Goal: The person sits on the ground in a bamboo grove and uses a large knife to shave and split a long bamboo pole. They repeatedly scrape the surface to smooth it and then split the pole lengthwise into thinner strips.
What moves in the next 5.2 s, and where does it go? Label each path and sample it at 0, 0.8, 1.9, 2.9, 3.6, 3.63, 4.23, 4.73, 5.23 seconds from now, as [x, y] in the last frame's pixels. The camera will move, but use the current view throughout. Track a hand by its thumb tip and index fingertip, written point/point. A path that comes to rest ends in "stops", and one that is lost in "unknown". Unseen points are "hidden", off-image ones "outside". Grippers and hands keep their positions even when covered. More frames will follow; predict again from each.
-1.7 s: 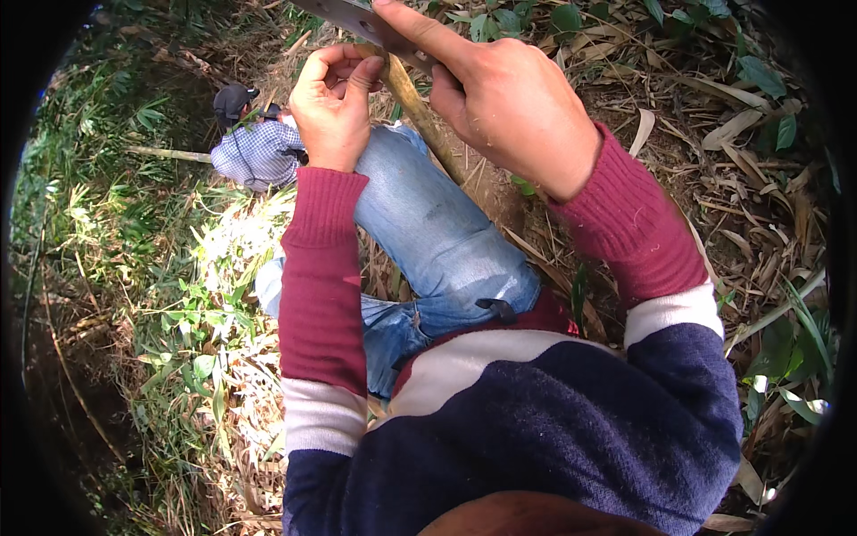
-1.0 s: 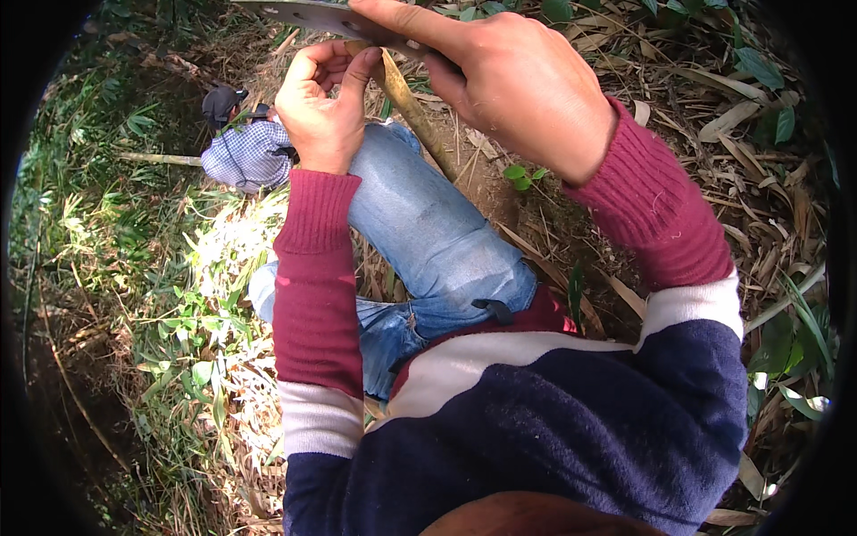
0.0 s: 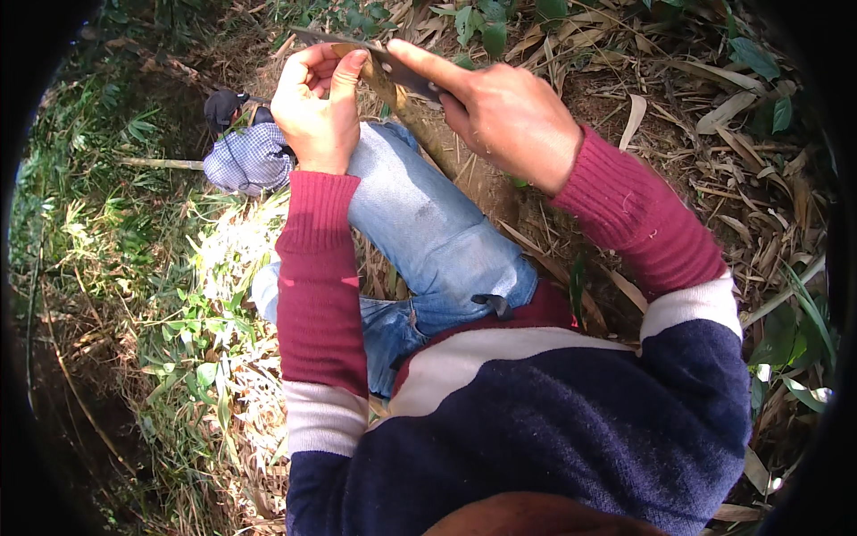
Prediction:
large knife with wooden handle: [418, 83] [468, 102] [446, 142] [444, 96] [474, 95] [479, 91] [484, 81] [441, 53] [398, 45]
left hand: [361, 52]/[339, 46] [353, 58]/[350, 51] [354, 64]/[350, 59] [371, 71]/[354, 54] [372, 63]/[356, 52] [373, 63]/[357, 51] [370, 60]/[370, 53] [373, 57]/[355, 49] [369, 59]/[356, 53]
right hand: [458, 105]/[408, 57] [481, 117]/[482, 123] [461, 156]/[473, 156] [435, 149]/[460, 108] [480, 118]/[493, 106] [488, 112]/[499, 103] [495, 87]/[490, 88] [454, 57]/[453, 22] [413, 49]/outside

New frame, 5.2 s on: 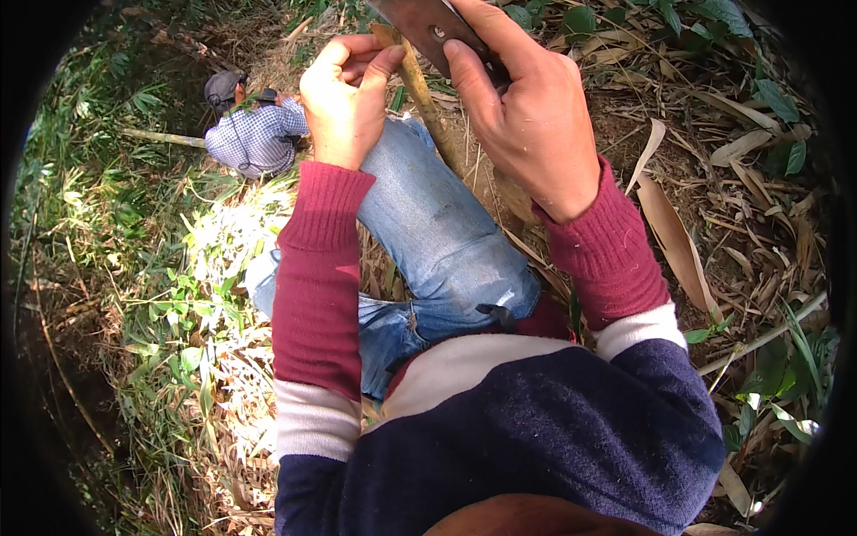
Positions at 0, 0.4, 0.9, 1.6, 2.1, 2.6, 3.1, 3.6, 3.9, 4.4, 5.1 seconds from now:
large knife with wooden handle: [442, 38] [429, 35] [429, 21] [439, 26] [420, 47] [454, 72] [477, 81] [468, 101] [495, 116] [469, 127] [462, 136]
partly split bamboo pole: [418, 88] [417, 90] [419, 87] [421, 84] [423, 87] [436, 97] [450, 95] [445, 101] [459, 108] [445, 112] [427, 107]
left hand: [398, 49]/[384, 41] [390, 46]/[379, 40] [394, 46]/[381, 37] [400, 50]/[389, 34] [398, 48]/[380, 34] [414, 48]/[395, 27] [439, 47]/[415, 23] [431, 46]/[410, 29] [451, 52]/[431, 31] [427, 53]/[406, 34] [402, 57]/[388, 43]
right hand: [458, 44]/outside [451, 44]/outside [447, 25]/outside [458, 37]/outside [452, 86]/[435, 20] [469, 107]/[474, 37] [479, 99]/[486, 85] [472, 119]/[482, 117] [489, 113]/[488, 123] [477, 129]/[478, 139] [468, 144]/[477, 150]

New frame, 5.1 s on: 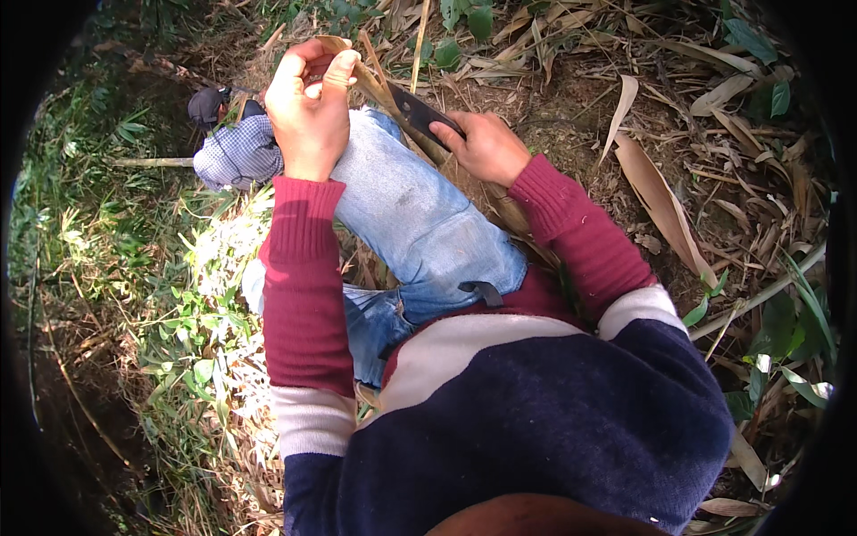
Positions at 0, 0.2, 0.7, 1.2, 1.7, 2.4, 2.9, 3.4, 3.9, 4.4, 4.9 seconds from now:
large knife with wooden handle: [428, 121] [431, 116] [424, 61] [421, 45] [512, 69] [470, 57] [445, 81] [436, 97] [426, 112] outside outside
partly split bamboo pole: [382, 98] [378, 96] [389, 97] [388, 112] [374, 88] [303, 127] [282, 149] [266, 138] [309, 98] [149, 48] [213, 213]
left hand: [349, 54]/[335, 44] [353, 59]/[338, 46] [380, 68]/[377, 51] [378, 90]/[376, 78] [336, 38]/[326, 36] [130, 155]/[136, 125] [171, 153]/[185, 122] [205, 141]/[203, 116] [348, 138]/[328, 97] [151, 78]/[157, 41] [245, 254]/[241, 211]
right hand: [434, 128]/[447, 132] [441, 114]/[446, 135] [400, 96]/[425, 79] [431, 69]/[439, 68] [496, 82]/[518, 76] [483, 78]/[481, 87] [473, 102]/[468, 116] unknown

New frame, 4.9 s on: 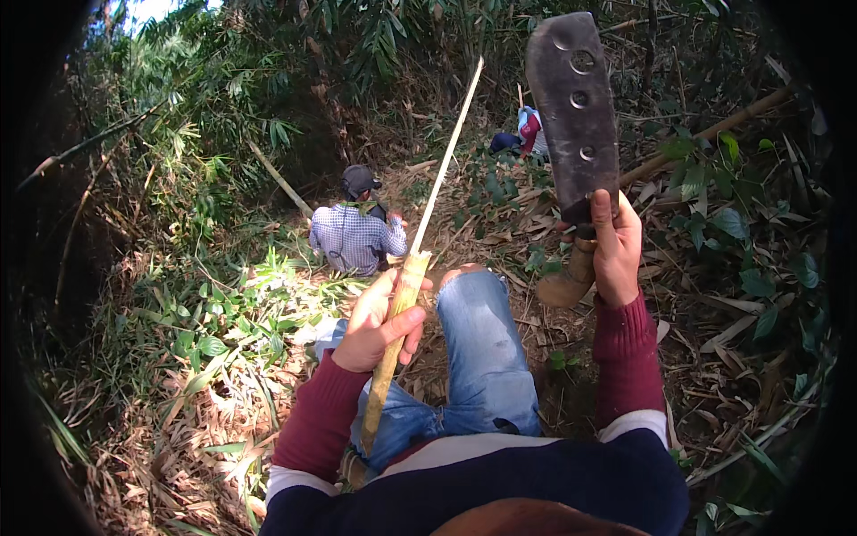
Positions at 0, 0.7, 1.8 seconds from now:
large knife with wooden handle: [587, 161] [520, 156] [450, 196]
partly split bamboo pole: [415, 268] [418, 324] [392, 322]
left hand: [422, 303]/[425, 281] [430, 366]/[423, 348] [411, 362]/[407, 349]
right hand: [604, 189]/[585, 196] [539, 168]/[538, 172] [485, 203]/[496, 210]

